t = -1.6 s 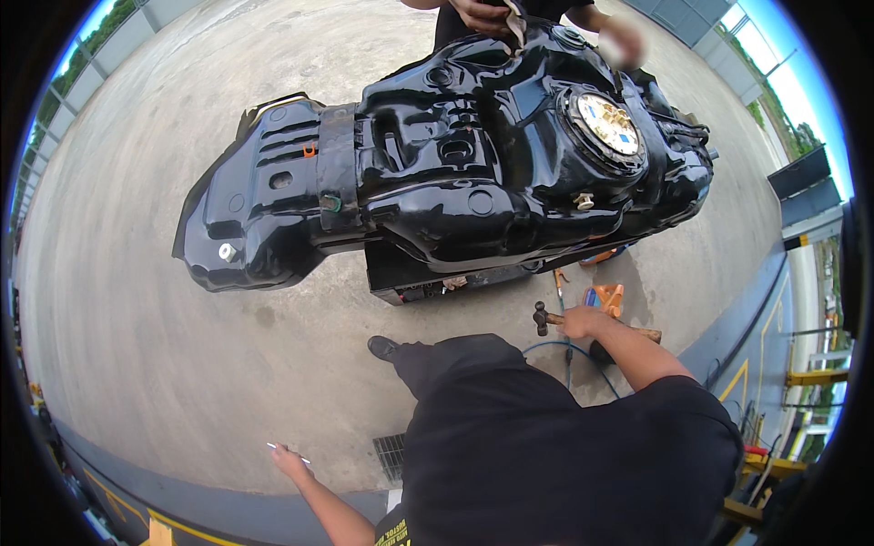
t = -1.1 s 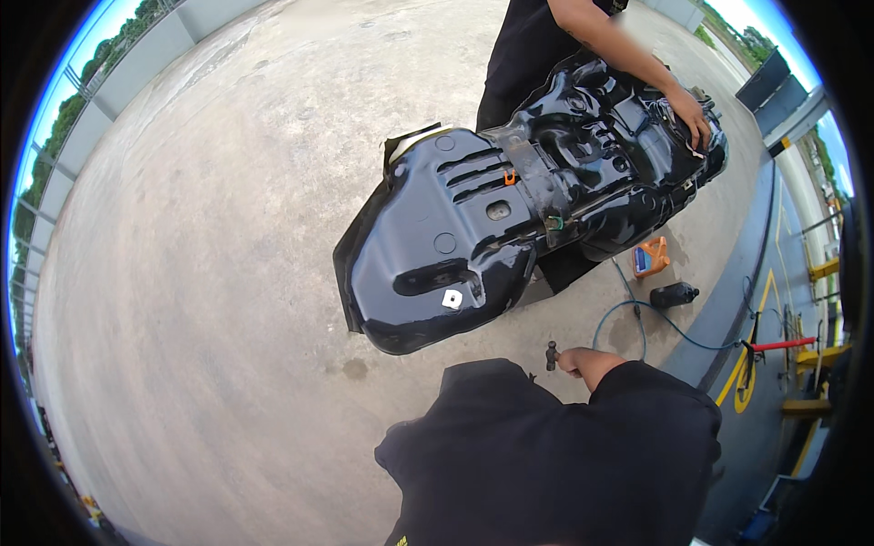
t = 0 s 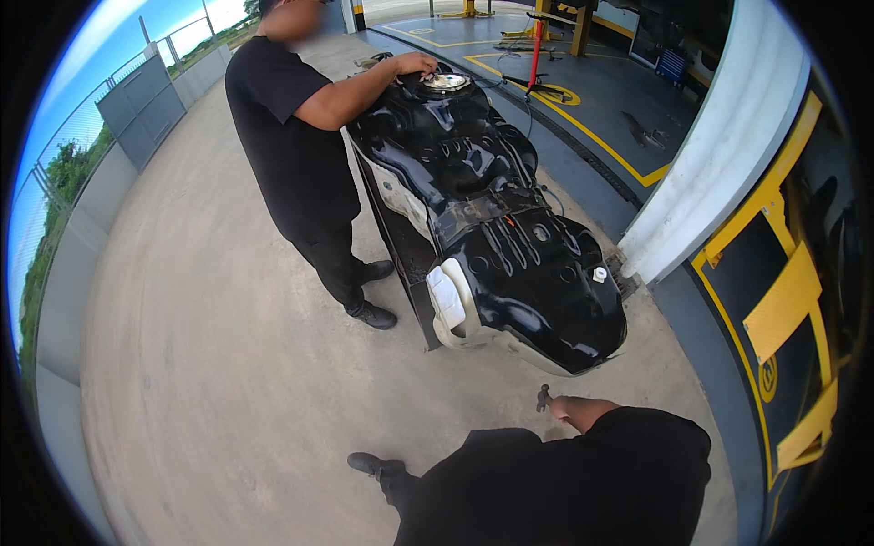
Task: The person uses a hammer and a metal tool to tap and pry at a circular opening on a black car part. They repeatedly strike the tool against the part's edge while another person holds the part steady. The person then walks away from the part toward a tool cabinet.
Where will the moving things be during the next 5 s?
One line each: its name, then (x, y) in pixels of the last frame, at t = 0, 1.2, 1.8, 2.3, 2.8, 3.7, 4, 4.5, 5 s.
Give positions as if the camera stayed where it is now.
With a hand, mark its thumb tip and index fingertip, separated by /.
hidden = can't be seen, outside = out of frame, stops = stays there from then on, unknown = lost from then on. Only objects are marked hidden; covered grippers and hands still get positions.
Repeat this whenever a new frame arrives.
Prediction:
ball-peen hammer with wooden handle: (557, 405) (403, 417) (366, 290) (427, 235) (440, 217) (448, 133) (447, 122) (449, 128) (458, 124)
small steel chisel: hidden (331, 204) (348, 143) (431, 55) (459, 92) (466, 93) (464, 95) (465, 101) (463, 105)
left hand: (381, 504)/(386, 507) (322, 211)/(328, 209) (341, 148)/(350, 143) (427, 62)/(431, 55) (454, 98)/(454, 93) (461, 97)/(458, 95) (457, 100)/(456, 98) (456, 106)/(456, 102) (455, 108)/(456, 103)
right hand: (554, 412)/(550, 414) (393, 410)/(394, 416) (365, 280)/(372, 286) (427, 224)/(435, 231) (450, 204)/(458, 209) (462, 113)/(471, 121) (460, 105)/(466, 112) (457, 115)/(460, 122) (469, 112)/(470, 118)

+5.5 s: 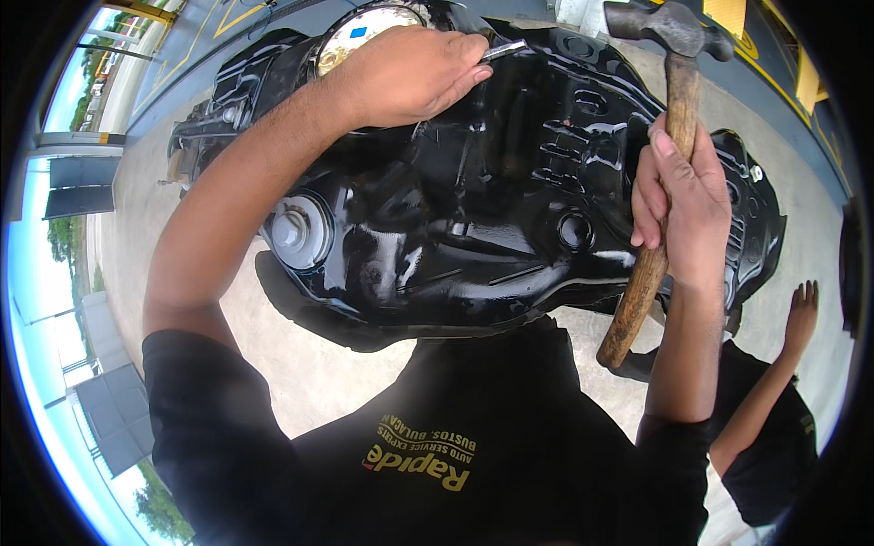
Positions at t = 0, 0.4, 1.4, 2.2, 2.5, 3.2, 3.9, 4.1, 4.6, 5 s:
ball-peen hammer with wooden handle: (669, 177) (718, 182) (626, 196) (636, 174) (634, 168) (744, 178) (657, 180) (634, 192) (623, 169) (630, 164)
small steel chisel: (486, 55) (493, 57) (482, 37) (494, 54) (492, 56) (491, 59) (475, 12) (488, 25) (491, 44) (495, 48)
left hand: (483, 78)/(460, 62) (486, 79)/(463, 62) (487, 60)/(458, 53) (493, 77)/(458, 66) (495, 77)/(464, 65) (489, 83)/(458, 70) (490, 31)/(444, 39) (494, 41)/(452, 49) (493, 58)/(456, 60) (490, 65)/(453, 63)
right hand: (666, 126)/(645, 127) (689, 117)/(662, 122) (624, 141)/(606, 147) (633, 108)/(612, 118) (623, 107)/(605, 116) (784, 120)/(751, 96) (666, 105)/(635, 121) (641, 119)/(616, 132) (623, 91)/(599, 108) (620, 93)/(599, 113)

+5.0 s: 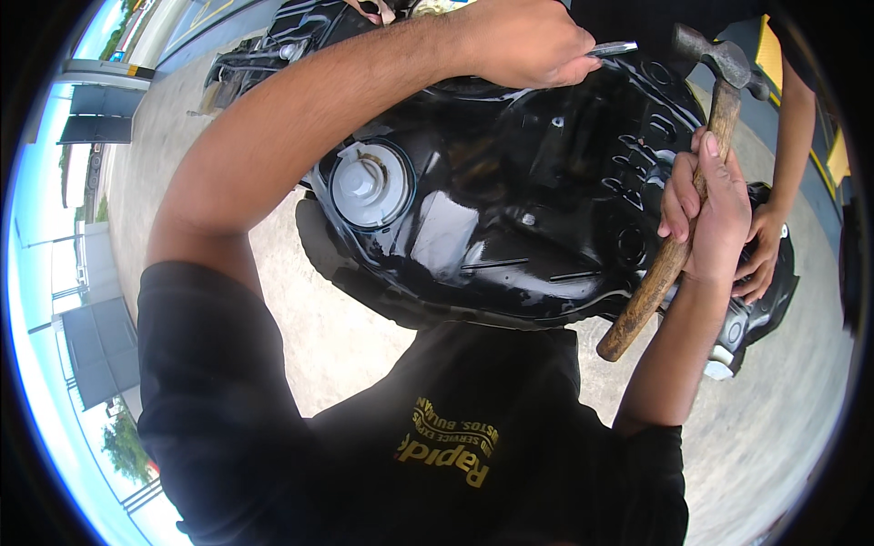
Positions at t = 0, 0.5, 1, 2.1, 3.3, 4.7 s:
ball-peen hammer with wooden handle: (698, 194) (719, 228) (712, 289) (684, 270) (708, 246) (695, 215)
small steel chisel: (594, 52) (590, 57) (260, 15) (276, 148) (589, 51) (585, 58)
left hand: (587, 67)/(548, 53) (584, 70)/(544, 56) outside (264, 122)/(286, 165) (591, 64)/(549, 50) (578, 71)/(541, 54)
right hand: (704, 129)/(679, 140) (736, 156)/(708, 175) (731, 237)/(706, 245) (685, 255)/(668, 239) (725, 185)/(700, 161) (697, 153)/(680, 149)

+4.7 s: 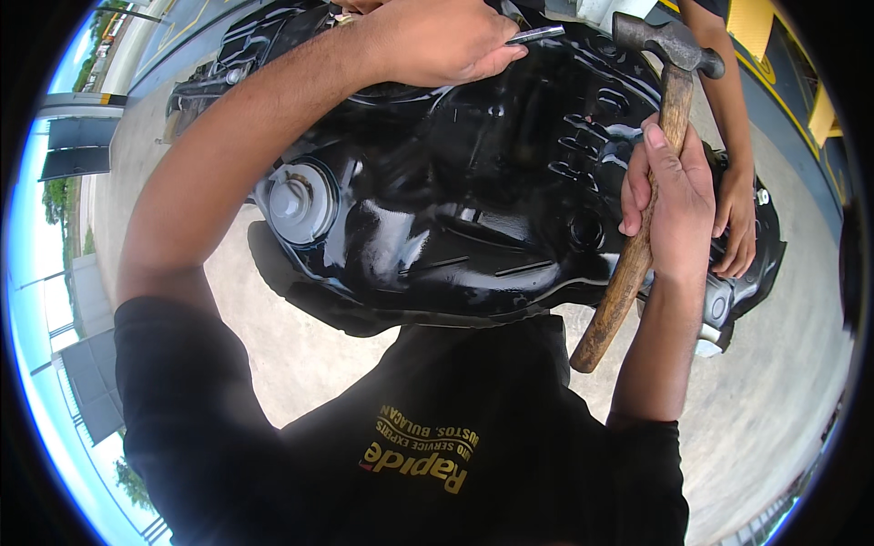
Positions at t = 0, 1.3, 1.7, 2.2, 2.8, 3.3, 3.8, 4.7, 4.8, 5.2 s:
ball-peen hammer with wooden handle: (654, 191) (653, 200) (636, 218) (693, 235) (683, 313) (601, 318) (545, 305) (557, 323) (552, 316) (564, 322)
small steel chisel: (519, 38) hidden (532, 43) (272, 193) (175, 301) (259, 323) (311, 333) (145, 159) (164, 151) (191, 153)
left hand: (512, 53)/(473, 41) (530, 56)/(486, 41) (524, 59)/(480, 43) (523, 45)/(477, 36) (167, 295)/(192, 297) (405, 384)/(402, 393) (312, 325)/(318, 333) (146, 157)/(162, 166) (166, 147)/(179, 157) (190, 156)/(188, 163)
right hand: (650, 123)/(632, 121) (653, 107)/(630, 103) (649, 125)/(623, 120) (713, 144)/(681, 131) (684, 281)/(675, 265) (588, 293)/(588, 271) (545, 246)/(551, 231) (583, 263)/(586, 249) (581, 266)/(587, 252) (588, 270)/(597, 262)

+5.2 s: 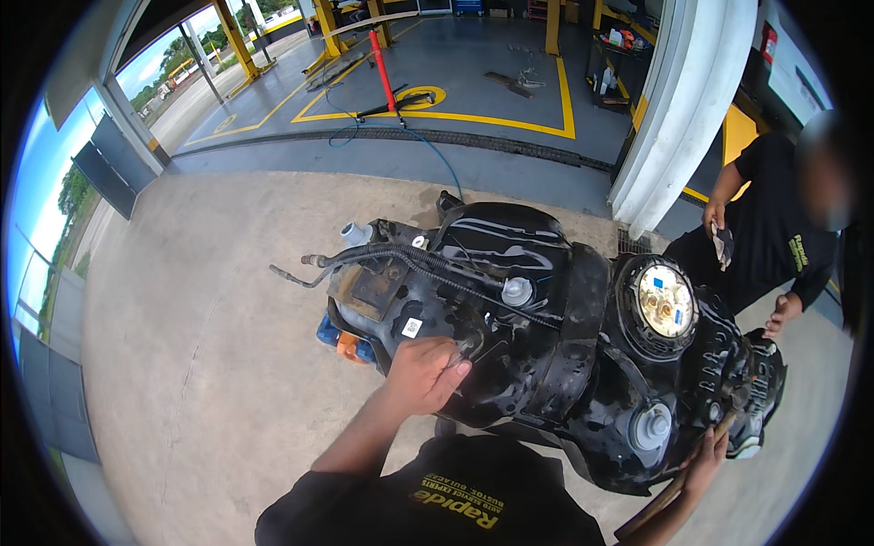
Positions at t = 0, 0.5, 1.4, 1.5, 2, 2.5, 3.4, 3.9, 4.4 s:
ball-peen hammer with wooden handle: (702, 457) (699, 459) (694, 458) (693, 459) (696, 454) (704, 443) (705, 440) (702, 447) (634, 525)
small steel chisel: (462, 358) (424, 355) (410, 341) (408, 337) (400, 324) (390, 327) (405, 327) (370, 346) (364, 479)
left hand: (467, 363)/(448, 366) (442, 356)/(428, 365) (429, 343)/(418, 356) (426, 341)/(414, 354) (419, 328)/(408, 344) (405, 328)/(393, 342) (417, 325)/(408, 345) (385, 343)/(392, 354) (367, 478)/(366, 483)
right hand: (714, 427)/(713, 422) (711, 427)/(708, 427) (709, 426)/(706, 426) (709, 425)/(706, 427) (704, 427)/(705, 424) (702, 427)/(701, 421) (705, 421)/(705, 416) (713, 419)/(713, 414) (656, 511)/(654, 514)

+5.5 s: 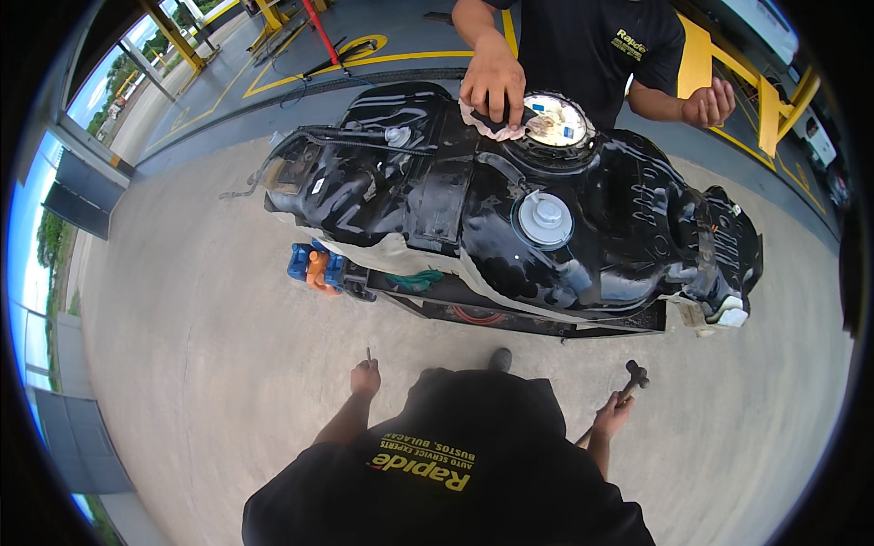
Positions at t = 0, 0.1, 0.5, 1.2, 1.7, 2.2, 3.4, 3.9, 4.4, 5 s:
ball-peen hammer with wooden handle: (612, 407) (614, 403) (598, 425) (565, 426) (553, 440) (555, 426) (660, 400) (662, 398) (665, 426) (673, 385)
small steel chisel: (369, 359) (369, 364) (375, 370) (358, 332) (349, 351) (354, 339) (463, 388) (467, 425) (459, 389) (580, 368)
left hand: (373, 359)/(372, 368) (375, 364)/(374, 373) (378, 371)/(379, 376) (365, 328)/(362, 335) (360, 348)/(353, 354) (362, 337)/(358, 344) (476, 389)/(467, 399) (474, 419)/(470, 429) (468, 387)/(463, 395) (575, 374)/(570, 373)
right hand: (616, 392)/(620, 396) (618, 389)/(621, 393) (590, 425)/(596, 428) (555, 422)/(560, 426) (547, 434)/(549, 438) (549, 422)/(550, 428) (655, 390)/(655, 399) (654, 385)/(655, 391) (661, 418)/(665, 418) (669, 388)/(674, 376)

